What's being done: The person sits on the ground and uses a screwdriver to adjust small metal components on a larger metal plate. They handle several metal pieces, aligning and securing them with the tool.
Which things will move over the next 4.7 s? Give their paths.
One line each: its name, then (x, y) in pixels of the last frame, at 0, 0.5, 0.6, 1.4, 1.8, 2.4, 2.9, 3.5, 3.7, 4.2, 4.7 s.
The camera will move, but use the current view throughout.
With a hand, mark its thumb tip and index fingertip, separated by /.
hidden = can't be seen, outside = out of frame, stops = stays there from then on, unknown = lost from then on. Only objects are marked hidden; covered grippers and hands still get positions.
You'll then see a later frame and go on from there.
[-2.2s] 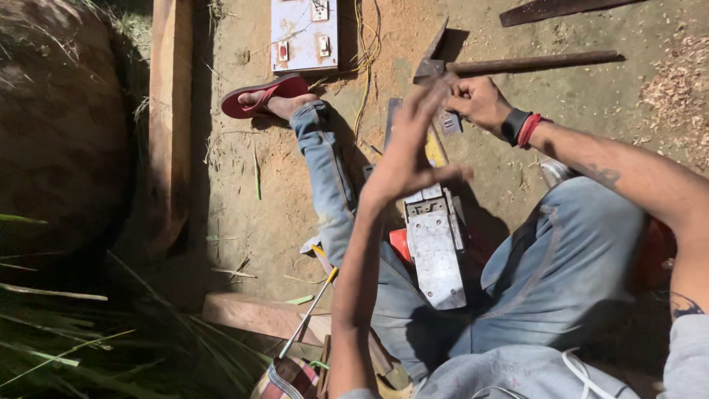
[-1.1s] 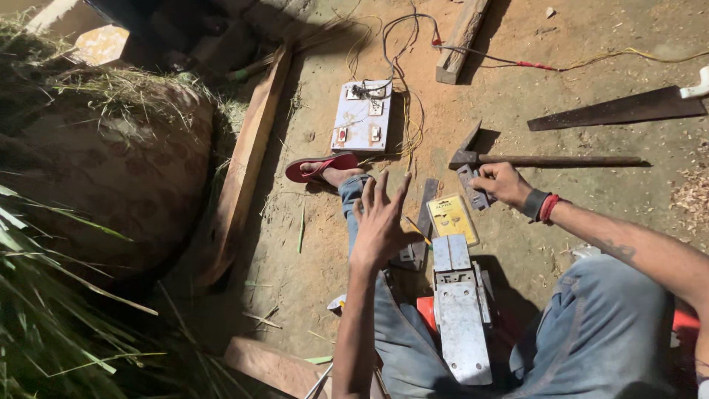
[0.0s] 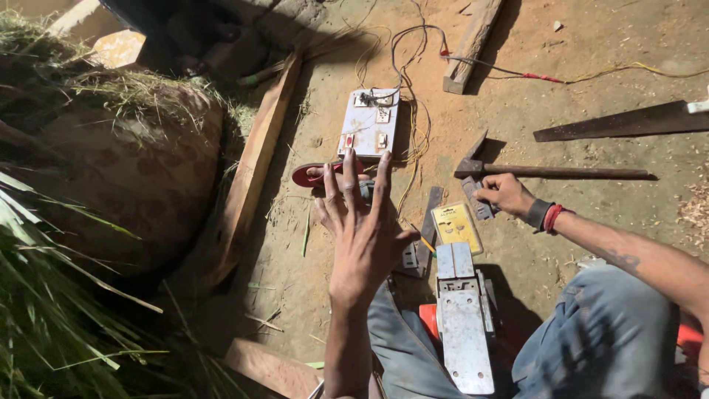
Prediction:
slotted metal planer blade: (476, 197) (477, 197) (477, 196) (480, 190) (480, 186) (472, 186) (475, 187) (475, 185) (488, 170) (489, 179) (492, 182)
left hand: (421, 240)/(385, 158) (420, 238)/(386, 154) (419, 237)/(385, 152) (483, 257)/(483, 245) (582, 354)/(580, 349) (567, 391)/(563, 384) (559, 392)/(555, 384) (536, 380)/(534, 369) (521, 298)/(518, 283) (394, 192)/(350, 149) (394, 265)/(369, 228)
right hand: (467, 191)/(485, 198) (467, 190)/(484, 196) (469, 191)/(484, 198) (470, 182)/(484, 190) (474, 178)/(489, 187) (464, 180)/(477, 186) (466, 184)/(478, 191) (468, 177)/(483, 184) (483, 160)/(494, 168) (482, 169)/(496, 175) (488, 172)/(493, 180)

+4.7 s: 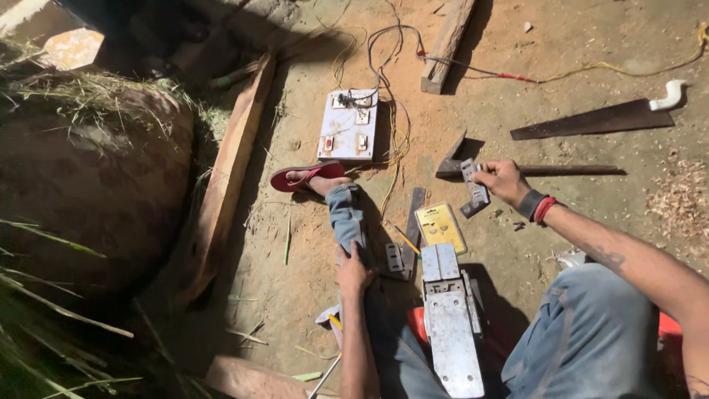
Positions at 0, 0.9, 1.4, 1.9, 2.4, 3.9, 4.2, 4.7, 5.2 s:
slotted metal planer blade: (473, 182) (477, 169) (490, 150) (496, 147) (497, 145) (470, 170) (466, 172) (465, 178) (461, 181)
small black T-handle socket wrench: hidden (486, 154) (506, 142) (512, 144) (511, 136) hidden hidden hidden hidden
right hand: (469, 172)/(474, 179) (477, 159)/(479, 168) (498, 143)/(501, 153) (505, 141)/(507, 149) (504, 137)/(503, 141) (474, 161)/(486, 171) (470, 164)/(484, 173) (467, 169)/(484, 177) (465, 171)/(484, 179)

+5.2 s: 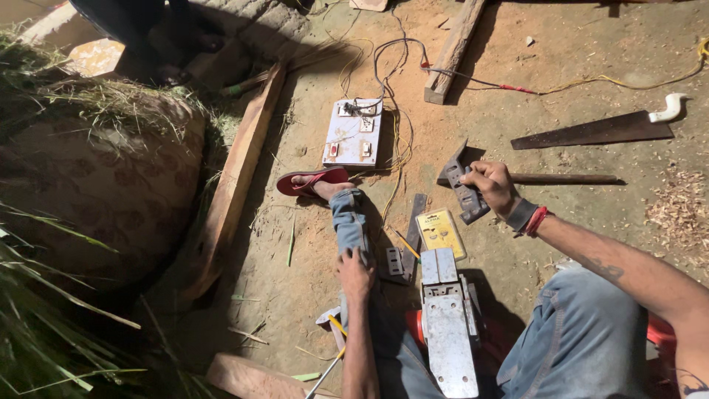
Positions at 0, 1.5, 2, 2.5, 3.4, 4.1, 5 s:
slotted metal planer blade: (461, 187) (442, 242) (452, 255) (458, 261) (464, 267) (455, 251) (460, 252)
small black T-handle socket wrench: hidden (475, 216) (472, 224) (477, 234) (485, 236) (470, 233) (469, 237)
left hand: (376, 261)/(358, 241) (441, 255)/(450, 246) (455, 271)/(471, 253) (458, 274)/(480, 261) (457, 278)/(465, 267) (450, 267)/(472, 256) (436, 236)/(440, 235)
right hand: (464, 177)/(483, 185) (465, 207)/(473, 217) (461, 220)/(474, 228) (458, 238)/(478, 237) (464, 235)/(480, 235) (460, 229)/(456, 227) (444, 223)/(451, 231)

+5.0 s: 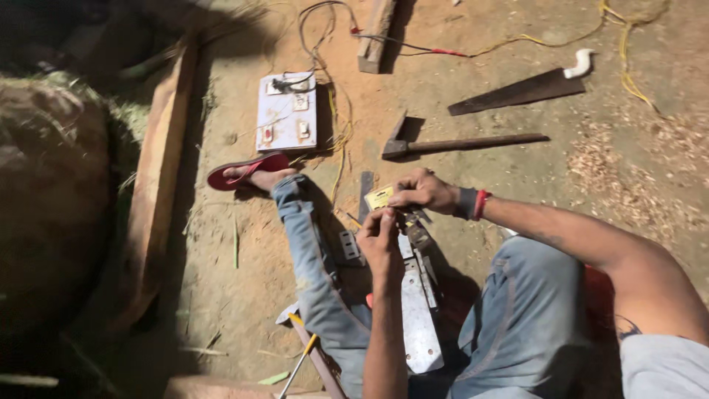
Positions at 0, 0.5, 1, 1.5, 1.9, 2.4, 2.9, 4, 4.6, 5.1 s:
slotted metal planer blade: (412, 227) (405, 200) hidden hidden hidden (405, 210) hidden (407, 214) hidden hidden
small black T-handle socket wrench: (419, 211) (412, 185) hidden hidden hidden hidden hidden hidden hidden hidden
left hand: (387, 215)/(391, 213) (384, 169)/(388, 155) (442, 54)/(461, 58) outside/(480, 7) (457, 18)/(461, 26) (331, 52)/(320, 52) (529, 124)/(507, 88) (369, 1)/outside (520, 155)/(507, 96) (532, 149)/(517, 96)
right hand: (394, 200)/(402, 207) (393, 168)/(398, 176) (400, 190)/(409, 187) (412, 198)/(423, 195) (396, 190)/(408, 188) (383, 184)/(403, 184) (403, 201)/(414, 197) (385, 195)/(399, 194) (397, 198)/(399, 193) (398, 192)/(401, 186)

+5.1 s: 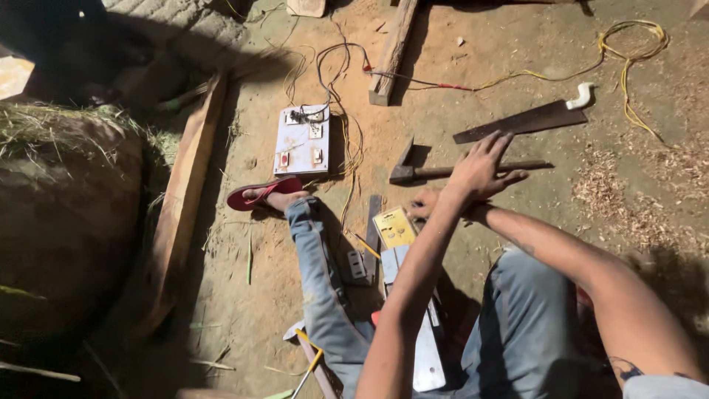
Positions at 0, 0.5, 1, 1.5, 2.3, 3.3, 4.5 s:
slotted metal planer blade: hidden (428, 232) (414, 227) (415, 225) (407, 228) (401, 226) (408, 219)
left hand: (531, 174)/(514, 125) (416, 130)/(423, 125) (407, 228)/(406, 220) (412, 228)/(409, 223) (408, 234)/(401, 225) (401, 232)/(397, 225) (350, 218)/(306, 168)
right hand: (404, 215)/(407, 209) (406, 213)/(414, 210) (396, 204)/(410, 209) (393, 206)/(408, 211) (405, 218)/(401, 217) (396, 222)/(400, 226) (401, 215)/(407, 219)

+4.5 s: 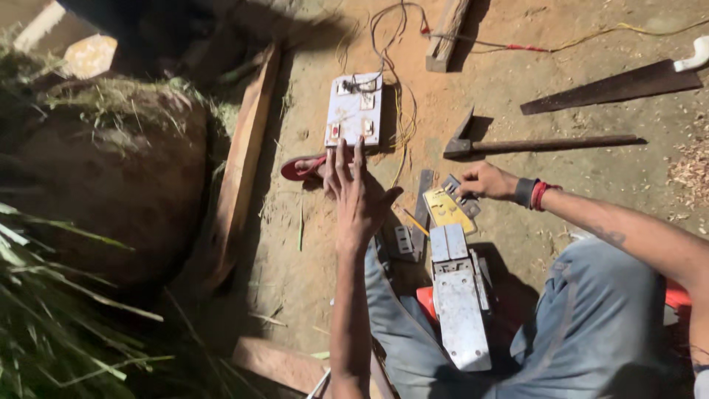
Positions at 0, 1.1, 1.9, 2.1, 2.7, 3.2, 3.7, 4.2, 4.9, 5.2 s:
slotted metal planer blade: (461, 196) (464, 188) (445, 211) (432, 213) (468, 243) (470, 236) (475, 235) (469, 231) (468, 211) (471, 206)
small black T-handle socket wrench: hidden hidden (455, 197) (462, 184) (475, 210) (475, 211) (475, 211) (476, 211) (469, 190) (470, 185)
left hand: (400, 193)/(358, 140) (396, 260)/(362, 235) (440, 215)/(441, 213) (430, 216)/(433, 216) (458, 237)/(468, 228) (463, 238)/(474, 229) (468, 239)/(472, 229) (467, 241)/(459, 224) (469, 242)/(457, 220) (465, 233)/(452, 216)
right hand: (454, 191)/(460, 196) (460, 183)/(463, 188) (456, 202)/(465, 204) (461, 190)/(466, 195) (479, 212)/(479, 221) (480, 214)/(479, 223) (478, 216)/(477, 222) (481, 219)/(474, 219) (476, 204)/(466, 214) (477, 202)/(464, 210)

